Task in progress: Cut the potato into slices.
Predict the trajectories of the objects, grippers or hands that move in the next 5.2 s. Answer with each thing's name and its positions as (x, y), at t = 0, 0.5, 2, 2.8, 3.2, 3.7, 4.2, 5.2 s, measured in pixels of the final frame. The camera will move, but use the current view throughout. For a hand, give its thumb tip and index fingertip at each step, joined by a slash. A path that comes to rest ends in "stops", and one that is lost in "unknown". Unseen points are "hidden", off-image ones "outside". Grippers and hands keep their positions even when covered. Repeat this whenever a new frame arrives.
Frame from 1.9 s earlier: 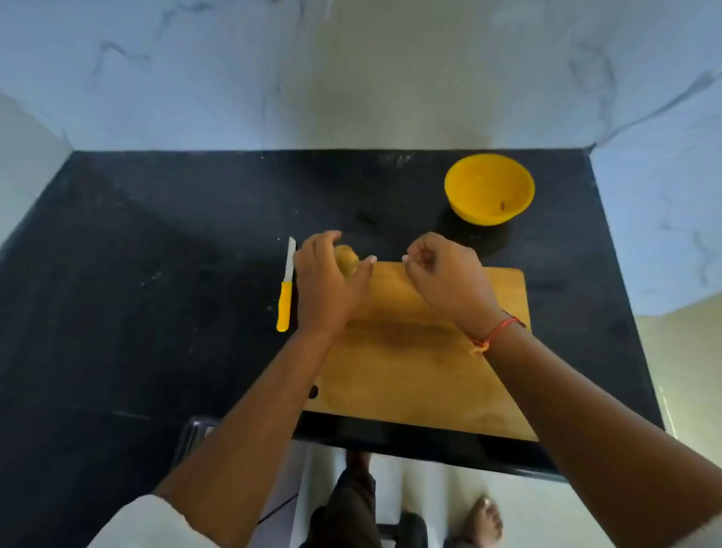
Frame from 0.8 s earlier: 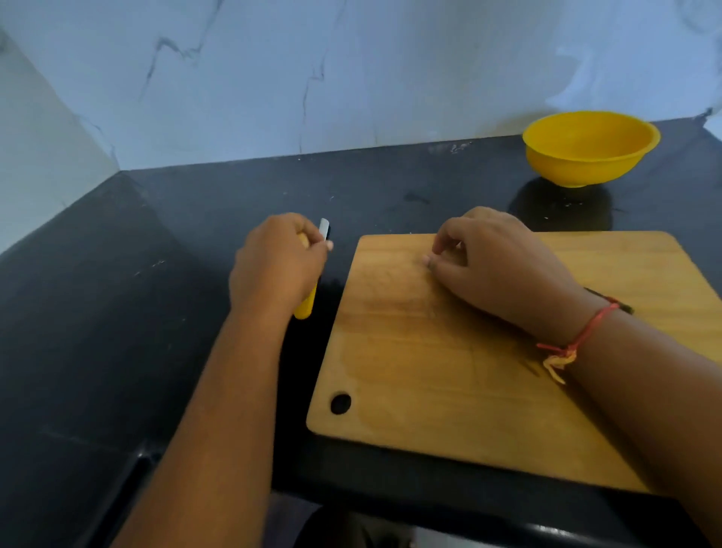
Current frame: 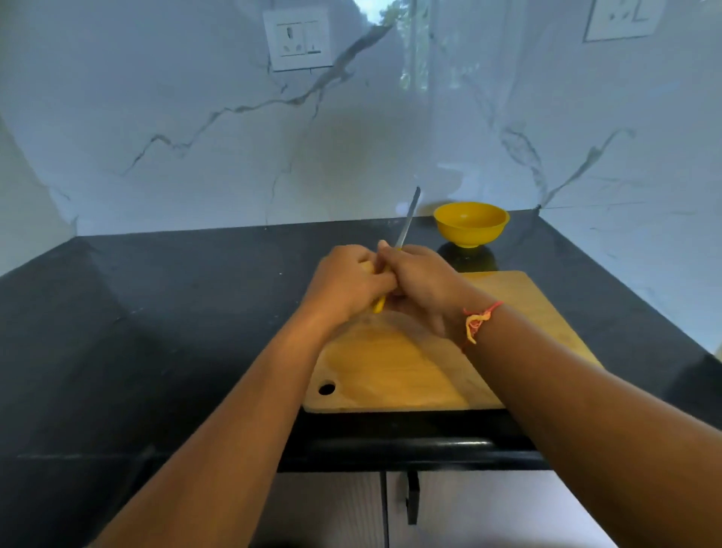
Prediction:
potato: (355, 280) (407, 280) (404, 288) (412, 285) (409, 283) stops
yellow-handled knife: (397, 249) (452, 265) (447, 281) (444, 293) (442, 296) (439, 294) (434, 290) (428, 284)
left hand: (399, 276)/(391, 279) (438, 306)/(414, 260) (421, 310)/(412, 262) (427, 304)/(406, 265) (426, 301)/(402, 265) (427, 300)/(400, 265) (425, 298)/(400, 269) (422, 301)/(402, 273)
right hand: (388, 243)/(375, 268) (446, 259)/(442, 278) (439, 265)/(428, 271) (434, 294)/(436, 309) (433, 299)/(437, 308) (430, 305)/(435, 309) (429, 308)/(430, 307) (430, 311)/(435, 317)

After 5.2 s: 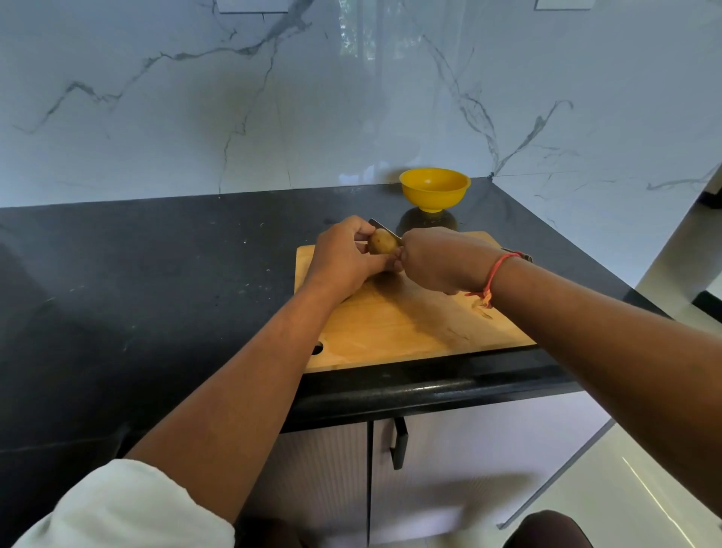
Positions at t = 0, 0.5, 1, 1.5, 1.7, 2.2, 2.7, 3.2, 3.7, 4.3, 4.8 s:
yellow-handled knife: (405, 243) (412, 253) (407, 254) (405, 257) (405, 258) (406, 261) (404, 263) (407, 259) (413, 266) (408, 266) (423, 278)
left hand: (400, 260)/(379, 234) (402, 259)/(375, 230) (400, 257)/(373, 233) (397, 262)/(372, 236) (397, 262)/(372, 235) (398, 263)/(374, 234) (398, 259)/(375, 232) (401, 261)/(376, 228) (402, 263)/(377, 228) (401, 263)/(383, 229) (404, 261)/(389, 221)
right hand: (411, 267)/(413, 274) (422, 274)/(424, 278) (403, 276)/(418, 281) (427, 293)/(413, 263) (421, 298)/(411, 270) (420, 290)/(419, 284) (406, 276)/(412, 287) (414, 276)/(417, 283) (417, 284)/(422, 289) (410, 275)/(419, 286) (424, 288)/(437, 298)

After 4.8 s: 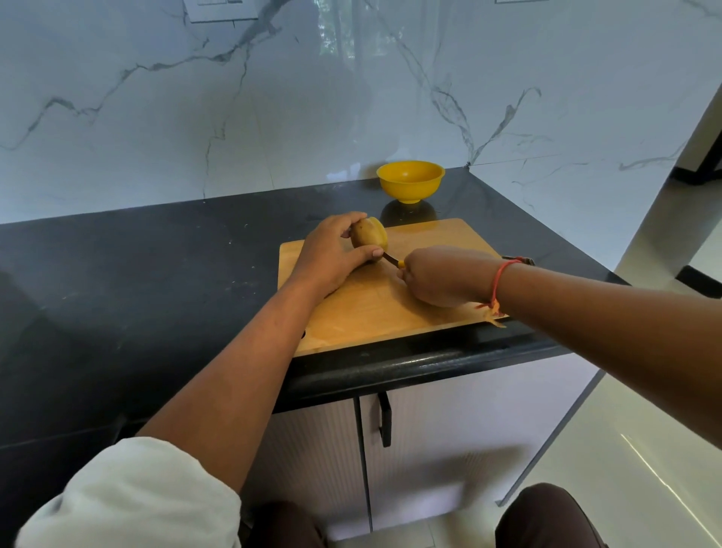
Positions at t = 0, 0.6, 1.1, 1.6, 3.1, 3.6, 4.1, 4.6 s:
potato: (369, 235) (360, 235) (352, 241) (348, 245) (355, 242) (353, 237) stops
yellow-handled knife: (399, 264) (395, 259) (407, 240) (397, 246) (389, 222) (373, 207) (372, 230) (377, 245)
left hand: (380, 250)/(364, 212) (376, 249)/(356, 216) (367, 255)/(344, 219) (367, 266)/(340, 224) (374, 257)/(359, 226) (368, 257)/(351, 216) (364, 249)/(340, 221) (366, 251)/(337, 225)
right hand: (400, 273)/(414, 282) (406, 273)/(415, 279) (406, 244)/(415, 263) (399, 247)/(394, 232) (380, 224)/(377, 228) (369, 212)/(361, 226) (368, 232)/(368, 231) (370, 244)/(375, 254)

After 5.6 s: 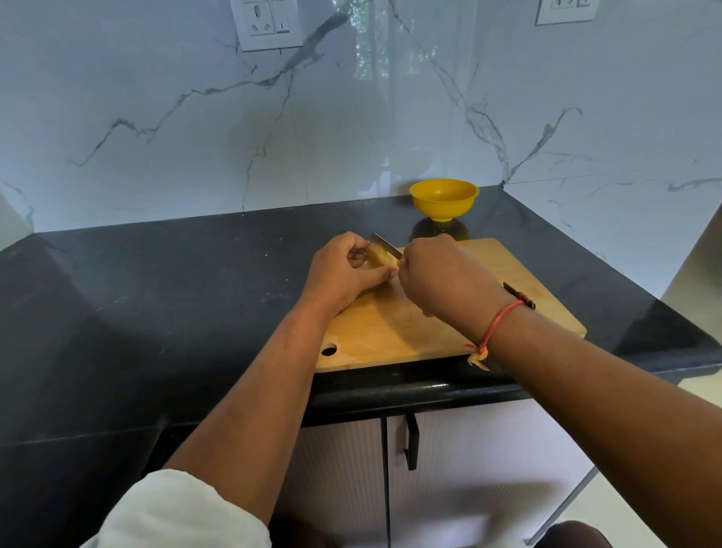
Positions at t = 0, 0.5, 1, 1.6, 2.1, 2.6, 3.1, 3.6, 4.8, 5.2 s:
yellow-handled knife: (402, 258) (400, 250) (397, 249) (395, 253) (399, 253) (397, 258) (400, 262) (400, 257) (403, 273) (398, 272)
right hand: (401, 264)/(410, 268) (411, 280)/(408, 262) (403, 268)/(407, 267) (400, 268)/(402, 267) (409, 257)/(421, 275) (402, 269)/(410, 272) (414, 275)/(417, 269) (419, 279)/(411, 264) (417, 288)/(422, 288) (401, 282)/(418, 286)

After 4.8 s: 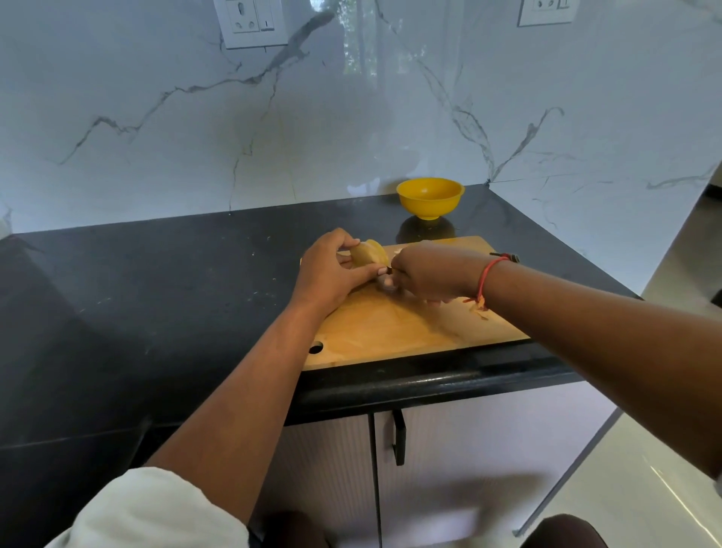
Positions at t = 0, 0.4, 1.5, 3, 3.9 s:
potato: (368, 255) (368, 252) (352, 267) (371, 261) (336, 280)
yellow-handled knife: (389, 270) (384, 270) (412, 272) (417, 247) (408, 249)
left hand: (383, 267)/(360, 246) (384, 267)/(360, 246) (370, 279)/(342, 250) (388, 274)/(383, 249) (352, 300)/(339, 259)
right hand: (403, 285)/(408, 285) (387, 279)/(405, 283) (415, 275)/(418, 277) (416, 258)/(414, 248) (404, 255)/(403, 240)

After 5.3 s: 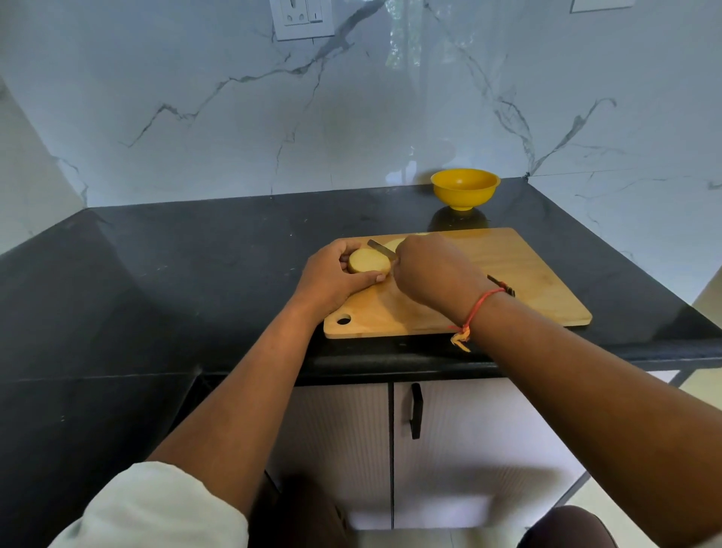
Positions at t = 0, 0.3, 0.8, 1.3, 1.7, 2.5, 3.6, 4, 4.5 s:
yellow-handled knife: (395, 256) (395, 251) (389, 252) (396, 264) (406, 277) (425, 280) (381, 250) (380, 254) (390, 279)
right hand: (398, 264)/(406, 265) (398, 248)/(409, 256) (398, 256)/(405, 258) (400, 265)/(404, 272) (411, 278)/(416, 286) (423, 277)/(432, 291) (389, 266)/(392, 257) (390, 274)/(384, 260) (397, 284)/(402, 284)

